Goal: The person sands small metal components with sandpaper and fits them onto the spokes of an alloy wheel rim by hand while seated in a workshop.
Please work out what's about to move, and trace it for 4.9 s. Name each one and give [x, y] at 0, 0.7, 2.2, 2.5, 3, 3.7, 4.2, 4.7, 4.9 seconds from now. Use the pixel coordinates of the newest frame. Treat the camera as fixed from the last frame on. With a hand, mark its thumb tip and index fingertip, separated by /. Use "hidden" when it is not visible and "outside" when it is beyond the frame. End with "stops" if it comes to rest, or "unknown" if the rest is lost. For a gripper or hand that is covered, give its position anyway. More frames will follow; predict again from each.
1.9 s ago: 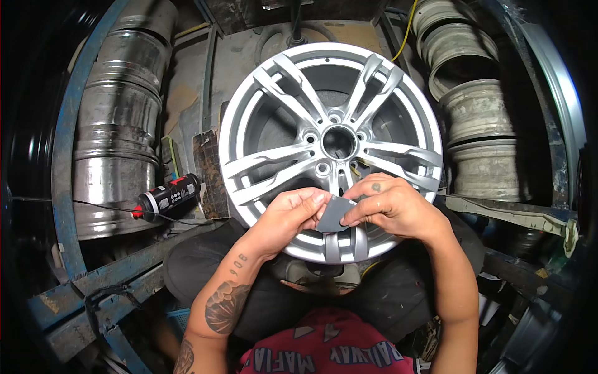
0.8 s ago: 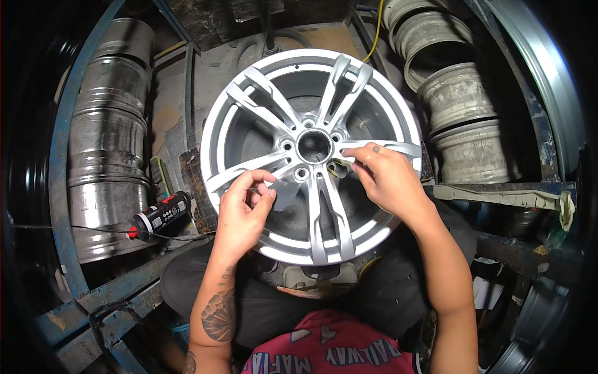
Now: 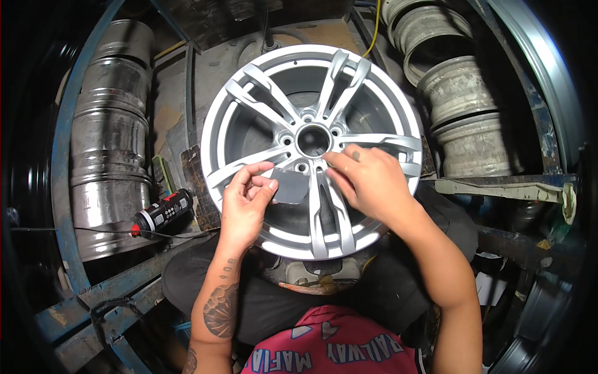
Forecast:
gray sandpaper piece with yellow backing: [290, 186] [304, 176] [311, 193] [327, 182] [318, 181] [320, 192] [320, 193] [317, 190] [317, 188]
left hand: [278, 186]/[274, 168] [288, 184]/[273, 157] outside/[23, 236] [294, 165]/[301, 153] [306, 180]/[304, 166] [303, 175]/[304, 170] [300, 174]/[300, 169] [309, 184]/[305, 177] [309, 187]/[303, 177]
right hand: [338, 174]/[333, 159] [309, 201]/[306, 170] [317, 193]/[309, 181] [335, 176]/[328, 163] [330, 184]/[324, 168] [323, 172]/[325, 170] [323, 168]/[321, 167] [325, 178]/[317, 172] [324, 179]/[318, 175]

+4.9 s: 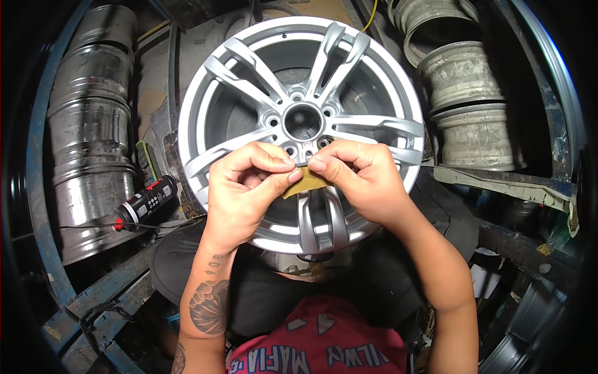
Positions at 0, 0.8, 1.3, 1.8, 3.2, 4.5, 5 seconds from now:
gray sandpaper piece with yellow backing: [305, 180] [300, 167] [299, 163] [299, 159] [325, 167] [332, 243] [333, 242]
left hand: [296, 178]/[288, 167] [294, 161]/[283, 146] [287, 160]/[277, 130] [294, 164]/[270, 111] [315, 167]/[308, 131] [242, 135]/[252, 94] [266, 111]/[258, 80]
right hand: [313, 168]/[307, 164] [310, 169]/[310, 160] [315, 169]/[311, 154] [312, 172]/[313, 159] [331, 180]/[326, 169] [348, 255]/[337, 241] [349, 253]/[341, 243]

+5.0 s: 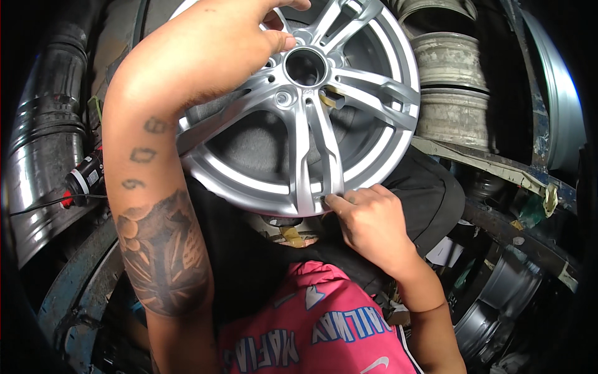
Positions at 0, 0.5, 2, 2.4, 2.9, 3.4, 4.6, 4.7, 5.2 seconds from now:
left hand: [307, 33]/[291, 2] [322, 31]/[296, 9] [291, 23]/[276, 1] [316, 25]/outside [319, 19]/outside [315, 16]/[298, 7] outside outside [314, 14]/outside

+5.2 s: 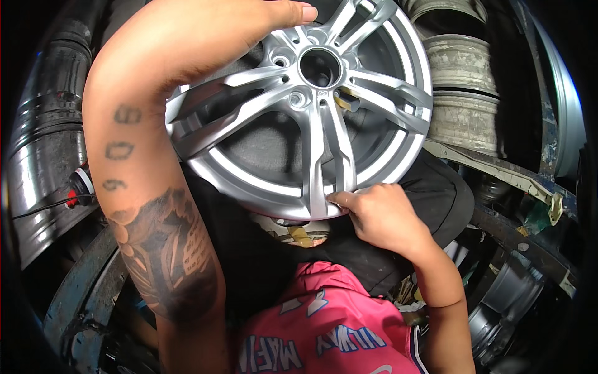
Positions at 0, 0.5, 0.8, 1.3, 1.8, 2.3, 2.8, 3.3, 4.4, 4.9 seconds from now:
gray sandpaper piece with yellow backing: [331, 200] [325, 201] [338, 201] [375, 101] [393, 99] [402, 96] [400, 110] [424, 93] [330, 199] [333, 201]
left hand: [333, 15]/outside [338, 19]/outside [312, 22]/outside [375, 100]/[348, 110] [375, 106]/[363, 111] [391, 100]/[398, 74] [396, 115]/[398, 103] [427, 87]/[420, 85] [332, 33]/[315, 15] [320, 28]/[311, 4]
right hand: [355, 215]/[336, 199] [355, 217]/[338, 200] [374, 201]/[350, 186] [392, 109]/[387, 95] [411, 101]/[397, 74] [406, 116]/[407, 101] [396, 130]/[403, 115] [410, 116]/[417, 100] [344, 208]/[338, 200] [346, 210]/[337, 201]

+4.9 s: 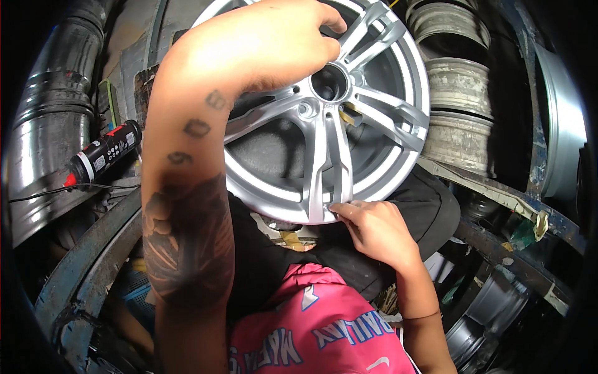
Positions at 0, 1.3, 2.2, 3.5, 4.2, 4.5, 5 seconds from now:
left hand: [343, 51]/[334, 25] [343, 40]/[329, 25] [321, 48]/[321, 32] [352, 23]/[324, 1] [347, 37]/[322, 20] [330, 33]/[310, 20] [335, 41]/[318, 26]

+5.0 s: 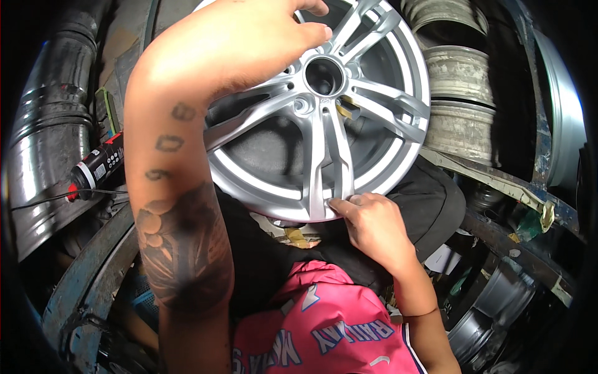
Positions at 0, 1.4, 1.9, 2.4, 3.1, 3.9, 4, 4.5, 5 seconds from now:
gray sandpaper piece with yellow backing: [329, 204] [329, 196] [329, 204] [327, 204] [329, 204] [378, 179] [376, 177] [384, 76] [406, 90]
left hand: [329, 33]/[311, 19] [361, 32]/[332, 17] [339, 25]/[311, 2] [322, 28]/[307, 2] [338, 27]/[314, 6] [335, 33]/[314, 15] [328, 32]/[314, 13] [367, 39]/[343, 62] [394, 92]/[388, 73]
right hand: [350, 217]/[338, 206] [353, 214]/[342, 197] [346, 216]/[339, 204] [356, 217]/[335, 202] [356, 216]/[337, 204] [384, 195]/[374, 181] [389, 183]/[385, 173] [404, 103]/[391, 81] [407, 120]/[407, 110]

